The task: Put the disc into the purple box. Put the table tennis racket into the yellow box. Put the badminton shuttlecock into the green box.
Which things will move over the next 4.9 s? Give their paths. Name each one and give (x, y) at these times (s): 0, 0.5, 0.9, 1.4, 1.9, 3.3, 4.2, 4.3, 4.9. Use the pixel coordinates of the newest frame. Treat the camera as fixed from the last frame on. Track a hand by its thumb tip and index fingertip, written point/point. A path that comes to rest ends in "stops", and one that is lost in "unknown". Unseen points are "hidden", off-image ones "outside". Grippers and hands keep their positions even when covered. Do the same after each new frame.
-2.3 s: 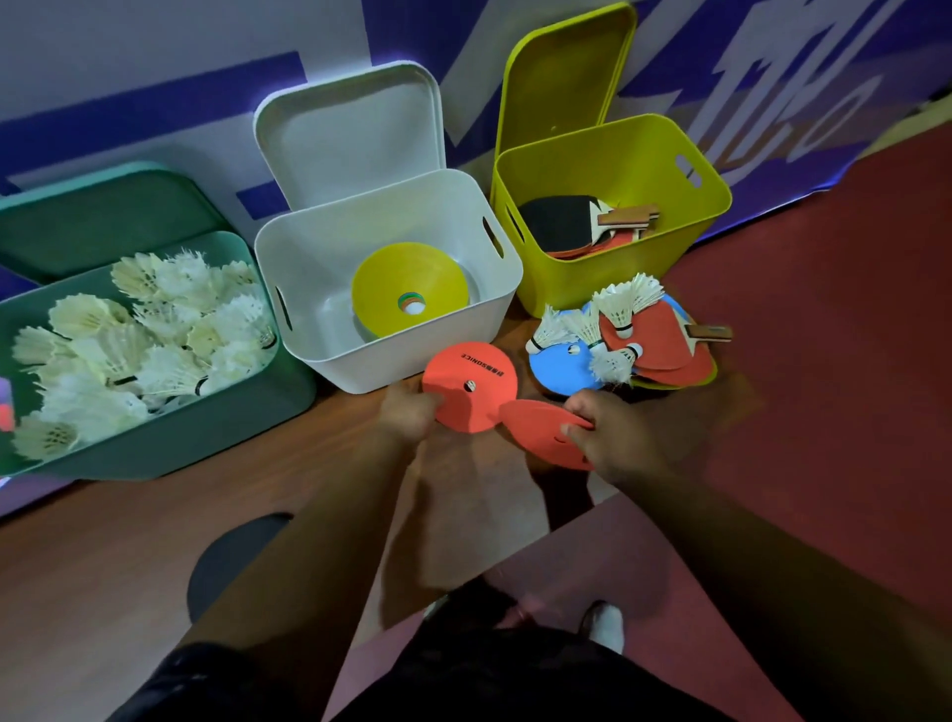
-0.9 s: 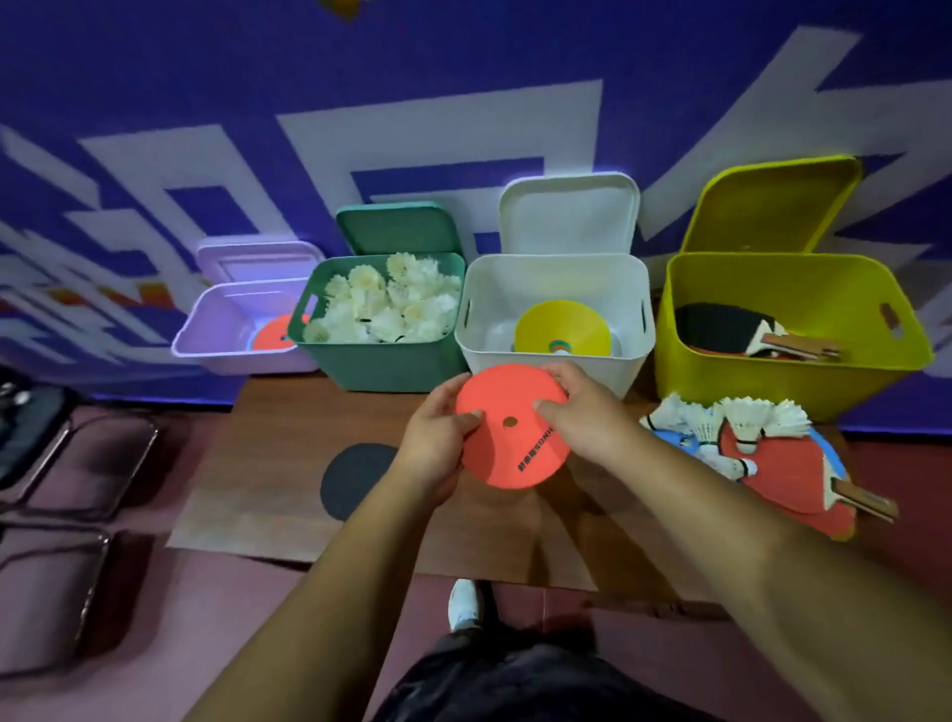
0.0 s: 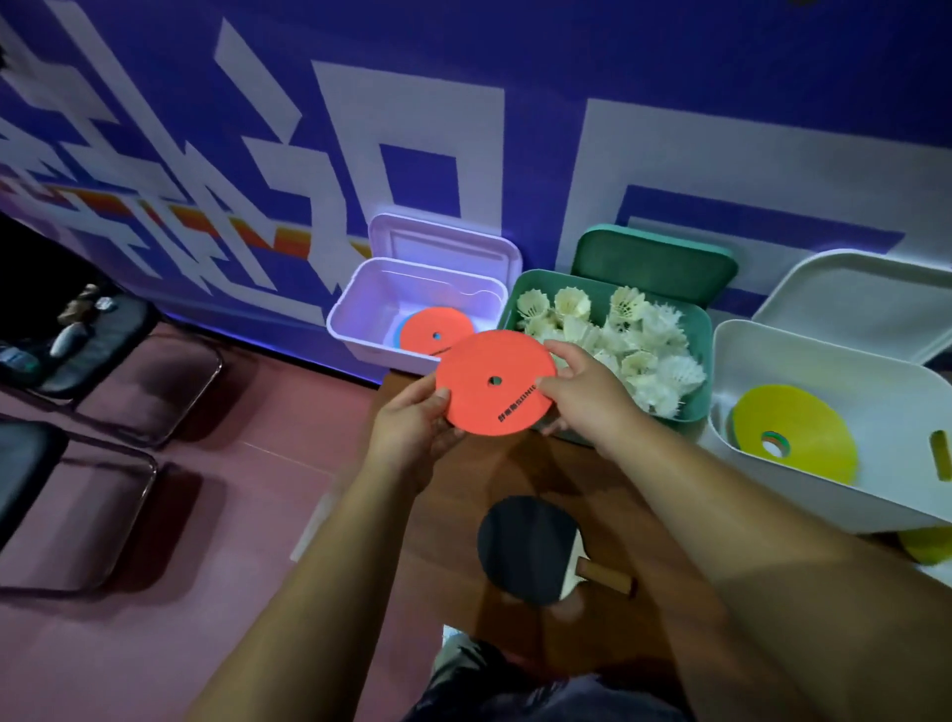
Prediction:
pair of red flat discs: (495, 383) (429, 312) (432, 334) stops
black table tennis racket: (541, 552) (541, 552) (541, 552) (541, 552) (543, 549) outside outside outside outside
left hand: (446, 396)/(450, 377) (390, 311)/(391, 308) (395, 351)/(403, 349) (465, 434)/(469, 440) (500, 496)/(501, 505) outside outside outside outside
right hand: (542, 381)/(540, 345) (506, 347)/(501, 337) (515, 353)/(500, 346) (544, 419)/(529, 418) (627, 549)/(626, 567) outside outside outside outside

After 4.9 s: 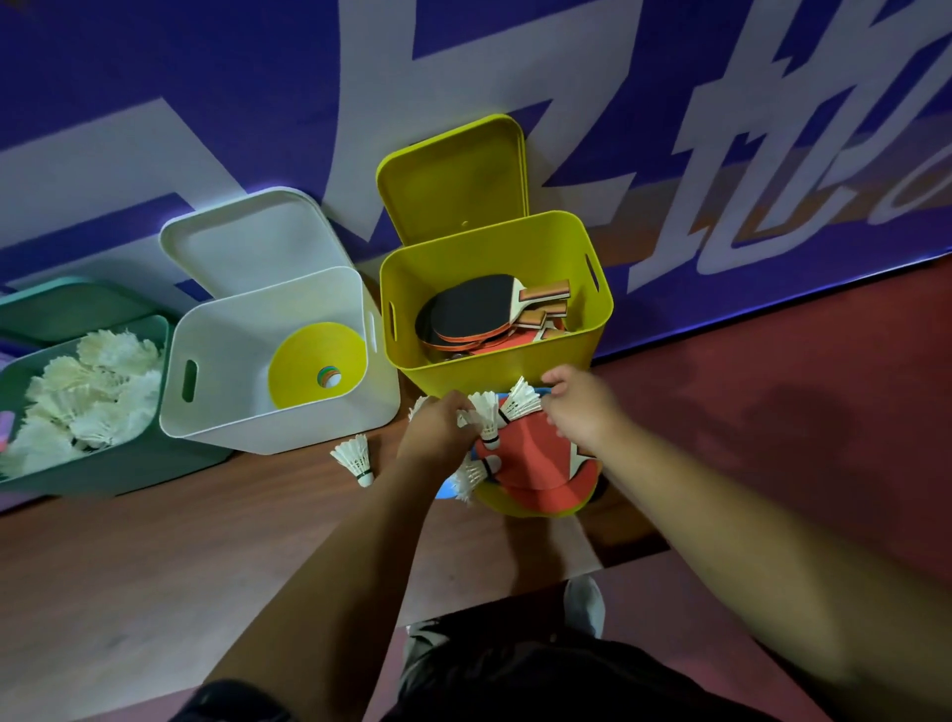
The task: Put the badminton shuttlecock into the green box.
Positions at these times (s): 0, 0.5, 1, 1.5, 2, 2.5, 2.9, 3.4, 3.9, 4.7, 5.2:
pair of white shuttlecocks: (479, 415) (420, 418) (271, 439) (53, 444) (36, 391) (9, 378) (35, 405) (22, 422) (3, 421) stops
white shuttlecock: (519, 400) (486, 412) (312, 433) (99, 443) (31, 403) (39, 404) (31, 412) (19, 409) (39, 411) hidden hidden
white shuttlecock: (354, 459) (354, 459) (354, 459) (354, 459) (354, 459) (354, 459) (354, 459) (354, 459) (354, 459) (358, 457) (372, 468)
left hand: (477, 429)/(469, 413) (417, 424)/(409, 426) (250, 455)/(243, 461) outside outside outside outside outside (39, 448)/(69, 447) (336, 475)/(341, 468) (344, 475)/(340, 463)
right hand: (542, 403)/(538, 392) (504, 403)/(487, 403) (339, 408)/(311, 420) (132, 419)/(106, 424) (47, 391)/(39, 389) (61, 385)/(51, 387) (50, 394)/(38, 400) (66, 407)/(50, 416) (151, 421)/(132, 427) (473, 462)/(465, 451) (475, 491)/(474, 470)

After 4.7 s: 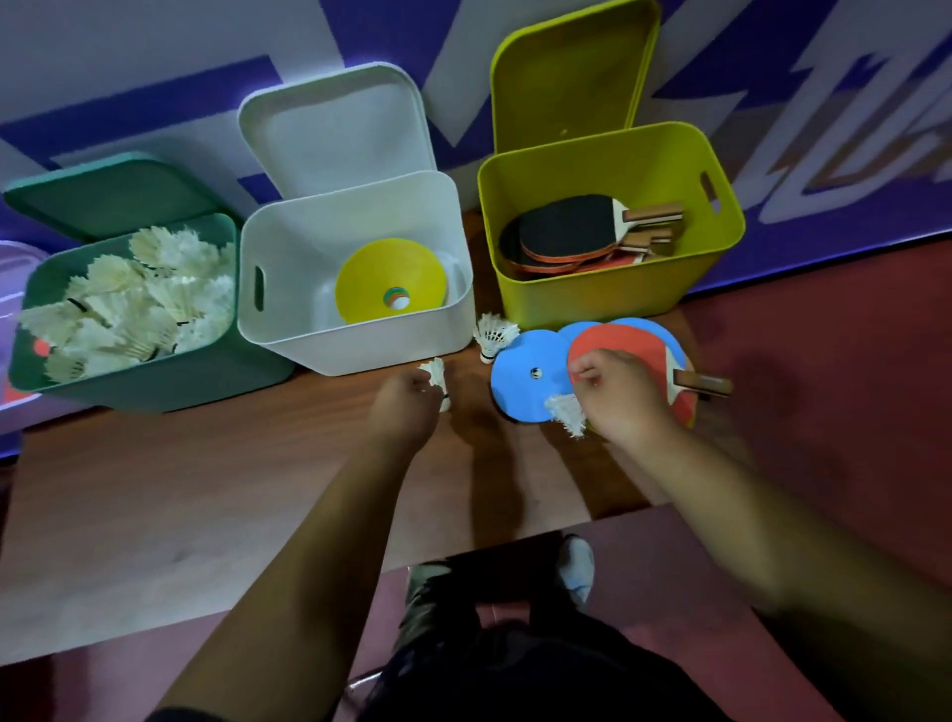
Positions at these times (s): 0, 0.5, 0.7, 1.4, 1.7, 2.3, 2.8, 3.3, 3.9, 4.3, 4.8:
white shuttlecock: (436, 381) (440, 396) (441, 407) (208, 367) (156, 326) (196, 332) (184, 328) (187, 324) hidden hidden hidden
white shuttlecock: (567, 412) (563, 412) (532, 396) (221, 324) (177, 251) (196, 267) (182, 242) (202, 242) (215, 256) stops
left hand: (437, 392)/(435, 387) (429, 397)/(422, 386) (424, 399)/(421, 402) (149, 374)/(143, 377) (69, 318)/(69, 322) (121, 315)/(114, 295) (106, 312)/(111, 320) (105, 316)/(116, 322) (131, 299)/(136, 281) (351, 325)/(358, 323) (491, 366)/(496, 324)
right hand: (586, 383)/(573, 373) (579, 414)/(573, 395) (544, 393)/(549, 388) (231, 334)/(249, 324) (170, 263)/(216, 281) (181, 260)/(201, 256) (181, 231)/(179, 239) (201, 262)/(205, 256) (231, 263)/(219, 276) (430, 276)/(415, 280) (579, 367)/(563, 369)

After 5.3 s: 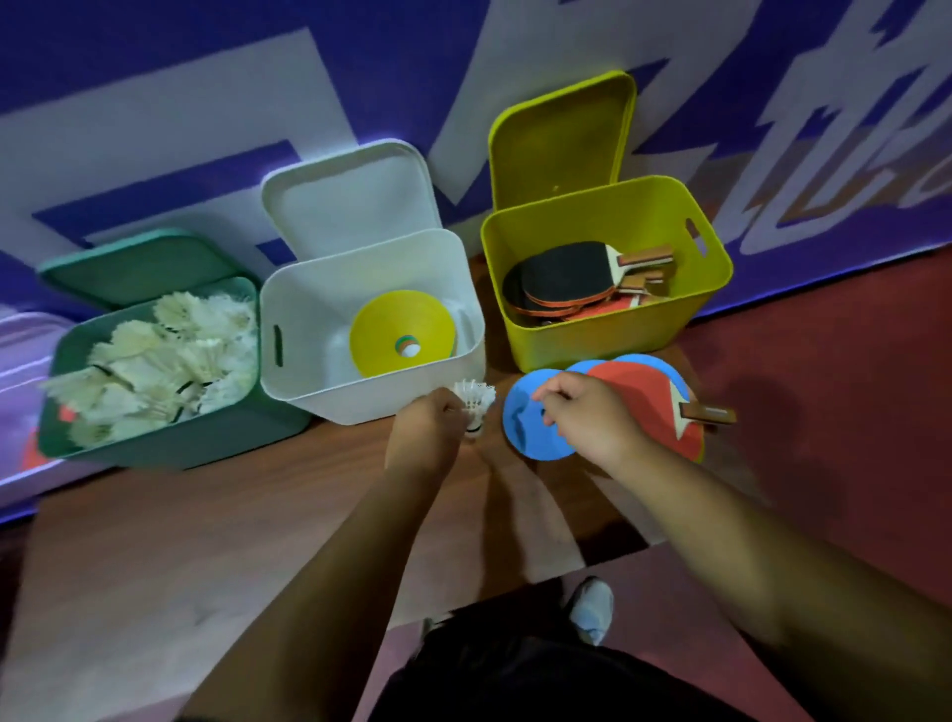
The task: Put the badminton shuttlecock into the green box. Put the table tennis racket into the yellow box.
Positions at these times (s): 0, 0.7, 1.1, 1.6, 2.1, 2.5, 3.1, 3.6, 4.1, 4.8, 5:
white shuttlecock: (473, 405) (146, 383) (105, 323) (144, 333) (144, 333) (144, 333) hidden hidden hidden hidden hidden
red table tennis racket: (647, 399) (647, 399) (647, 399) (647, 399) (647, 399) (647, 399) (635, 406) (635, 401) (634, 415) (636, 385) (611, 350)
stack of blue flat discs: (541, 414) (541, 414) (541, 414) (541, 414) (541, 414) (541, 414) (553, 410) (558, 415) (559, 416) (590, 424) (604, 423)
left hand: (464, 413)/(458, 419) (124, 393)/(113, 402) (87, 348)/(84, 334) (119, 349)/(131, 348) (269, 344)/(281, 342) (427, 356)/(442, 361) (539, 428)/(514, 435) (551, 438)/(539, 436) (556, 429)/(532, 421) (567, 434)/(560, 422) (561, 434)/(559, 429)
right hand: (552, 397)/(536, 403) (261, 347)/(242, 359) (215, 319)/(197, 329) (237, 332)/(218, 341) (353, 331)/(332, 335) (513, 343)/(495, 345) (688, 433)/(684, 415) (700, 425)/(708, 391) (709, 437)/(706, 413) (719, 416)/(734, 403) (707, 383)/(722, 363)

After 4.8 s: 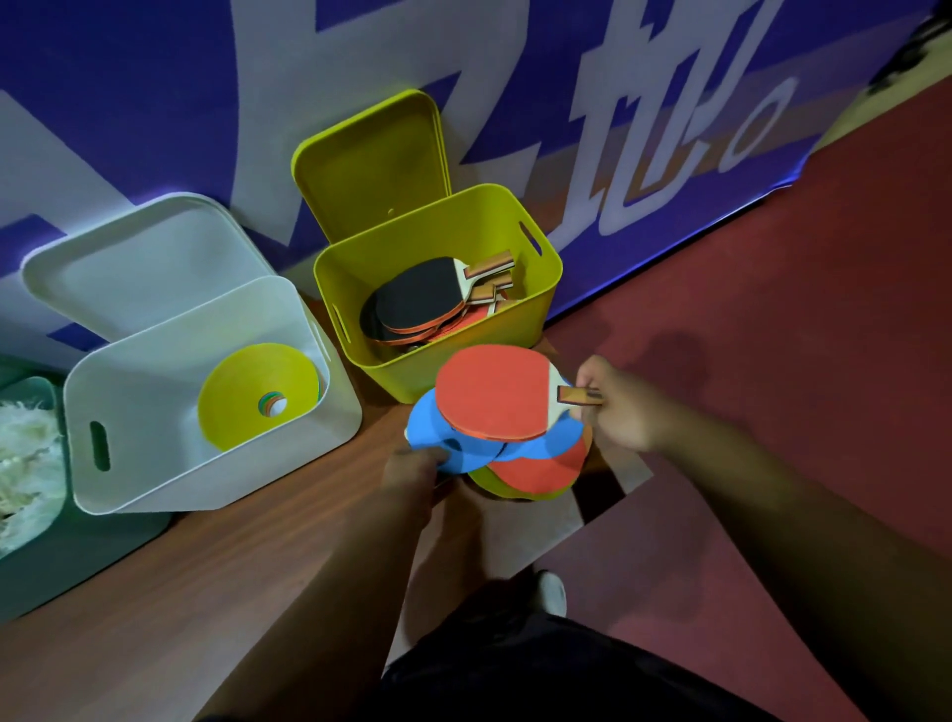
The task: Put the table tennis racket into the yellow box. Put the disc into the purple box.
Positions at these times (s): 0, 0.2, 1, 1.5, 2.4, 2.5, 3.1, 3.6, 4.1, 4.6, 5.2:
red table tennis racket: (506, 393) (467, 368) (435, 299) stops
stack of blue flat discs: (479, 438) (494, 433) (497, 420) (498, 421) (512, 419) (510, 414) (504, 428) (502, 435) (517, 426) (576, 435) (554, 440)
red flat disc: (538, 467) (538, 467) (538, 467) (538, 467) (538, 467) (538, 467) (538, 467) (538, 467) (538, 467) (495, 490) (484, 506)
left hand: (449, 459)/(443, 448) (444, 460)/(443, 454) (425, 459)/(427, 458) (449, 444)/(434, 435) (483, 458)/(456, 448) (486, 446)/(461, 458) (467, 446)/(454, 421) (449, 469)/(451, 421) (469, 450)/(472, 422) (508, 518)/(464, 440) (482, 501)/(431, 456)
right hand: (576, 411)/(586, 395) (548, 386)/(555, 364) (523, 298)/(506, 280) (575, 425)/(576, 414) (548, 428)/(551, 409) (550, 427)/(552, 403) (559, 441)/(551, 423) (535, 452)/(545, 444) (541, 436)/(546, 413) (607, 443)/(613, 417) (592, 443)/(592, 418)

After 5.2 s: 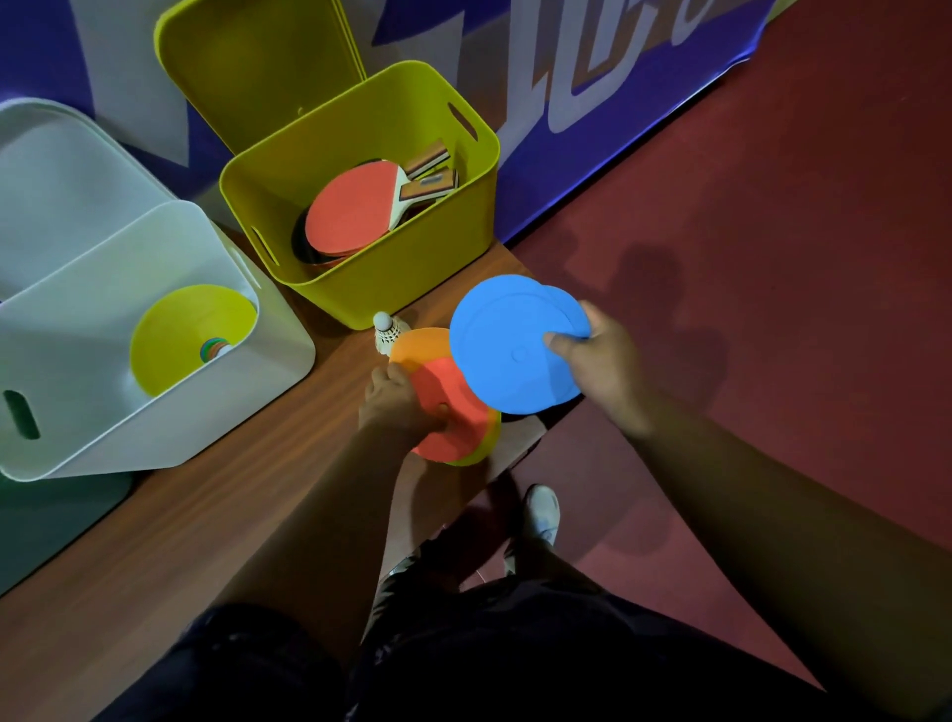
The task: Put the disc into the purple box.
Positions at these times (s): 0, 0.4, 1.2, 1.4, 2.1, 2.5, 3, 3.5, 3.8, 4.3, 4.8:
stack of blue flat discs: (519, 344) (517, 344) (506, 339) (502, 342) (459, 319) (406, 350) (264, 446) outside outside outside outside
red flat disc: (446, 409) (446, 423) (448, 431) (449, 434) (391, 345) (383, 364) (229, 468) outside outside outside outside
left hand: (452, 414)/(394, 378) (437, 428)/(389, 397) (455, 439)/(389, 401) (443, 434)/(401, 413) (366, 335)/(363, 330) (354, 353)/(335, 336) (188, 461)/(192, 454) outside outside outside outside
right hand: (552, 331)/(550, 306) (548, 329)/(550, 304) (535, 324)/(535, 304) (528, 329)/(530, 309) (469, 310)/(467, 272) (423, 276)/(405, 310) (238, 413)/(218, 379) outside outside outside outside

